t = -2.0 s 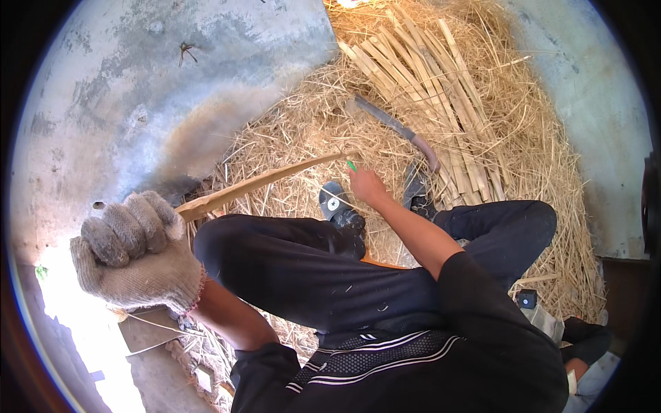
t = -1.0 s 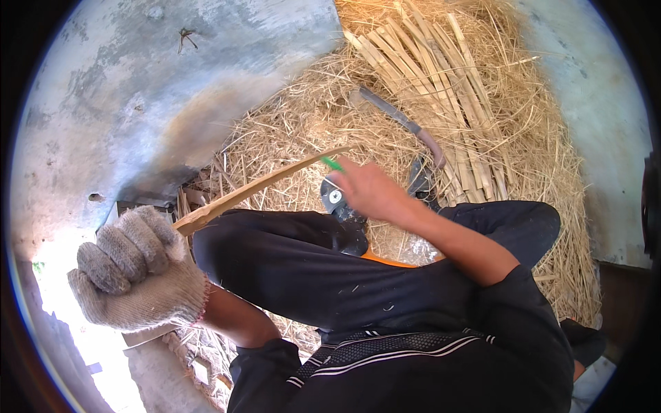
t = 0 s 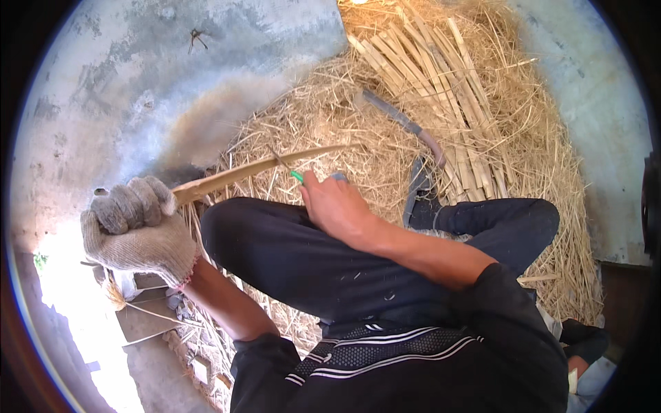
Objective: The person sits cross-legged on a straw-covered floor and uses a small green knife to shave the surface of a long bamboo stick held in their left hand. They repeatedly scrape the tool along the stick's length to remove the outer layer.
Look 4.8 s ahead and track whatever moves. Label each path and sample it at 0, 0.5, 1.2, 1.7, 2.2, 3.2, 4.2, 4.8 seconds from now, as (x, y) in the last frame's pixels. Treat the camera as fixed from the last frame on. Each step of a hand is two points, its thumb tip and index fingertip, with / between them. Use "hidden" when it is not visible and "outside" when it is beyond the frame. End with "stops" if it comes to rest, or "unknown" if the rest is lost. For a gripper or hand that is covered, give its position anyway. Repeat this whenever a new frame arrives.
long bamboo strip: (258, 166) (271, 172) (285, 163) (288, 166) (291, 160) (290, 161) (301, 159) (304, 166)
small green-handled knife: (295, 174) (298, 182) (333, 167) (357, 165) (320, 166) (342, 170) (321, 176) (311, 178)
left hand: (87, 213)/(122, 241) (89, 222)/(129, 260) (87, 223)/(134, 259) (85, 220)/(134, 259) (81, 225)/(129, 264) (86, 233)/(139, 271) (87, 217)/(143, 272) (96, 219)/(146, 272)
right hand: (300, 190)/(312, 183) (315, 193)/(325, 186) (331, 177)/(341, 173) (358, 170)/(366, 167) (329, 180)/(338, 175) (340, 182)/(350, 179) (327, 193)/(338, 189) (326, 193)/(337, 189)

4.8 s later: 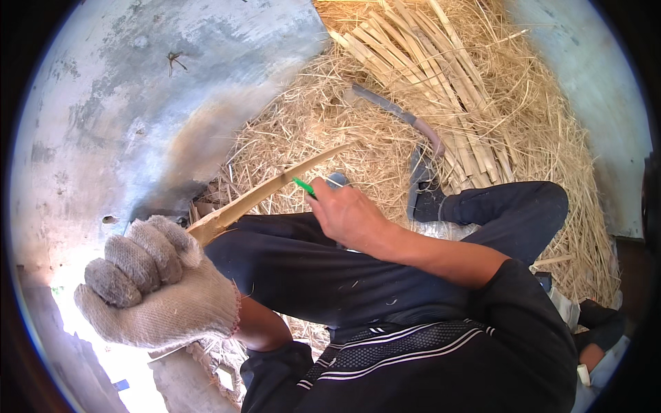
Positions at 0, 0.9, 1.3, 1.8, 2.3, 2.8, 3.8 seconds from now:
long bamboo strip: (271, 187) (270, 185) (262, 188) (277, 176) (262, 180) (265, 178) (251, 190)
small green-handled knife: (302, 184) (351, 159) (300, 170) (377, 166) (333, 162) (349, 157) (311, 165)
left hand: (90, 266)/(137, 305) (86, 258)/(130, 298) (85, 258)/(128, 295) (85, 253)/(127, 290) (83, 254)/(123, 287) (83, 256)/(122, 287) (85, 266)/(124, 292)
right hand: (318, 198)/(329, 192) (353, 177)/(358, 171) (312, 186)/(325, 182) (368, 179)/(373, 175) (332, 174)/(342, 174) (343, 170)/(351, 167) (324, 174)/(332, 169)

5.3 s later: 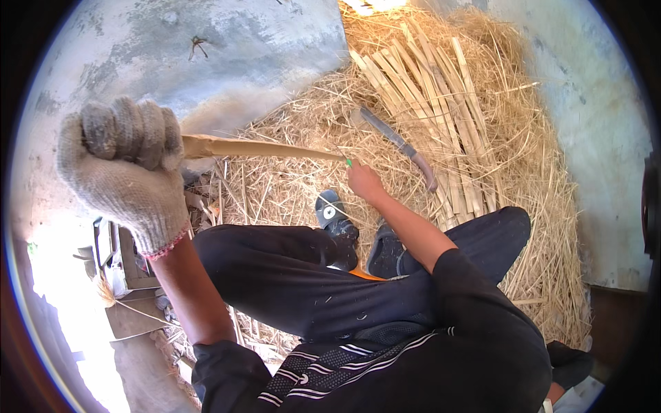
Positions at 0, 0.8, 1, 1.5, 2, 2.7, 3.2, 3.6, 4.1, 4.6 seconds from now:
long bamboo strip: (266, 149) (264, 150) (260, 154) (258, 159) (268, 200) (292, 276) (309, 249) (306, 244) (302, 253) (314, 260)
small green-handled knife: (349, 162) (349, 162) (349, 164) (393, 181) (275, 218) (281, 238) (366, 212) (314, 222) (295, 231) (304, 218)
left hand: (88, 110)/(103, 163) (81, 126)/(102, 171) (77, 141)/(100, 187) (75, 154)/(98, 197) (63, 220)/(117, 263) (93, 289)/(164, 312) (91, 306)/(168, 335) (95, 296)/(166, 325) (99, 310)/(170, 328) (114, 323)/(176, 336)
right hand: (351, 170)/(355, 166) (350, 167)/(355, 165) (351, 171)/(356, 167) (393, 187)/(398, 185) (291, 239)/(298, 223) (291, 268)/(301, 251) (358, 236)/(365, 228) (316, 246)/(329, 238) (318, 246)/(330, 235) (306, 248)/(322, 240)

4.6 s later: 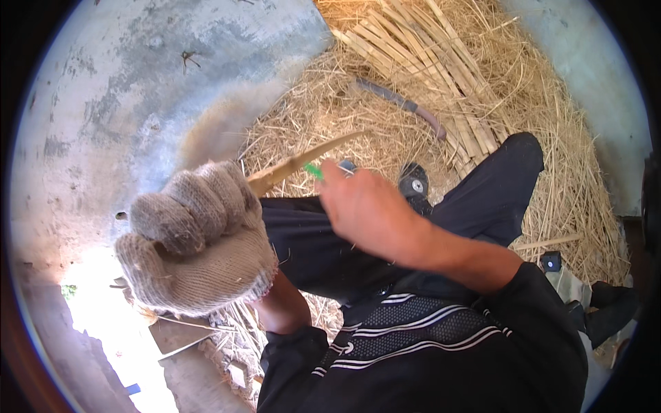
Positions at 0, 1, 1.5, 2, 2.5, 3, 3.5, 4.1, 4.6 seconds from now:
long bamboo strip: (303, 159) (297, 149) (289, 153) (282, 158) (286, 149) (301, 140) (299, 135) (285, 142) (289, 142)
small green-handled knife: (311, 169) (336, 160) (334, 159) (319, 161) (342, 153) (320, 167) (359, 142) (309, 166) (316, 165)
left hand: (122, 232)/(184, 260) (109, 221)/(173, 244) (108, 223)/(168, 245) (108, 226)/(166, 246) (106, 223)/(164, 249) (111, 220)/(177, 250) (104, 207)/(163, 231) (105, 224)/(157, 241) (116, 233)/(171, 252)
right hand: (319, 197)/(333, 187) (334, 176)/(342, 166) (334, 174)/(343, 166) (326, 175)/(336, 167) (342, 174)/(351, 167) (336, 171)/(344, 166) (357, 152)/(362, 149) (317, 178)/(323, 167) (322, 178)/(327, 170)

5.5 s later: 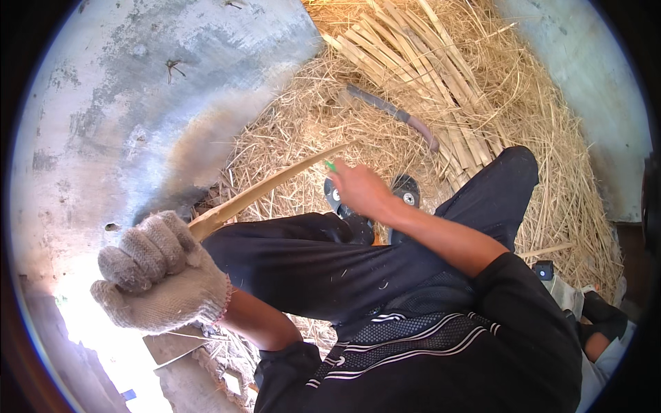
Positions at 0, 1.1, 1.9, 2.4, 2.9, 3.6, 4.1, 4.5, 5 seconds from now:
long bamboo strip: (266, 186) (264, 187) (261, 187) (279, 176) (263, 193) (266, 183) (268, 184) (268, 183) (274, 192)
small green-handled knife: (329, 165) (317, 163) (329, 164) (349, 155) (331, 162) (325, 161) (361, 157) (340, 157) (363, 156)
left hand: (93, 279)/(144, 292) (88, 287)/(138, 301) (99, 288)/(147, 299) (95, 297)/(152, 300) (96, 302)/(150, 303) (95, 284)/(148, 294) (91, 273)/(143, 291) (91, 284)/(146, 295) (99, 288)/(153, 303)
right hand: (333, 180)/(339, 173) (341, 171)/(341, 163) (330, 175)/(337, 172) (348, 168)/(351, 164) (352, 167)/(355, 162) (329, 174)/(335, 172) (360, 166)/(363, 163) (342, 164)/(348, 161) (368, 164)/(369, 157)

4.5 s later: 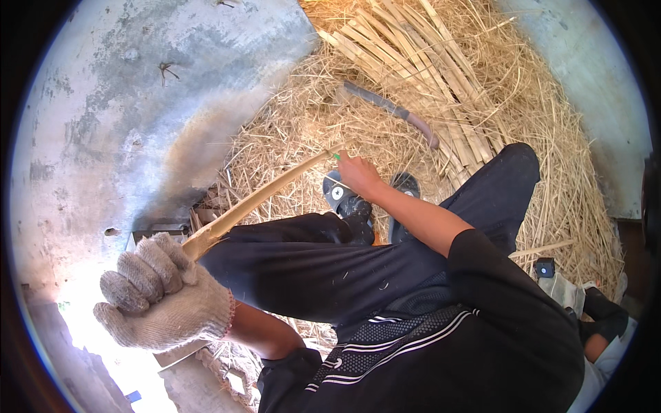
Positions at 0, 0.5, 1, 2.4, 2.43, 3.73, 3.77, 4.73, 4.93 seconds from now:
long bamboo strip: (261, 194) (267, 204) (264, 208) (262, 185) (258, 188) (264, 183) (263, 184) (256, 217) (270, 217)
small green-handled knife: (337, 157) (361, 155) (350, 154) (393, 153) (380, 152) (360, 141) (356, 140) (308, 192) (301, 222)
left hand: (93, 303)/(146, 311) (101, 308)/(153, 318) (101, 309)/(154, 320) (92, 276)/(133, 296) (92, 276)/(132, 296) (92, 283)/(136, 297) (93, 285)/(136, 298) (142, 353)/(174, 342) (136, 353)/(169, 346)
right hand: (339, 164)/(345, 161) (365, 163)/(367, 156) (354, 164)/(356, 159) (393, 162)/(393, 158) (383, 160)/(384, 157) (359, 154)/(361, 150) (354, 152)/(355, 147) (314, 201)/(315, 189) (308, 236)/(310, 222)

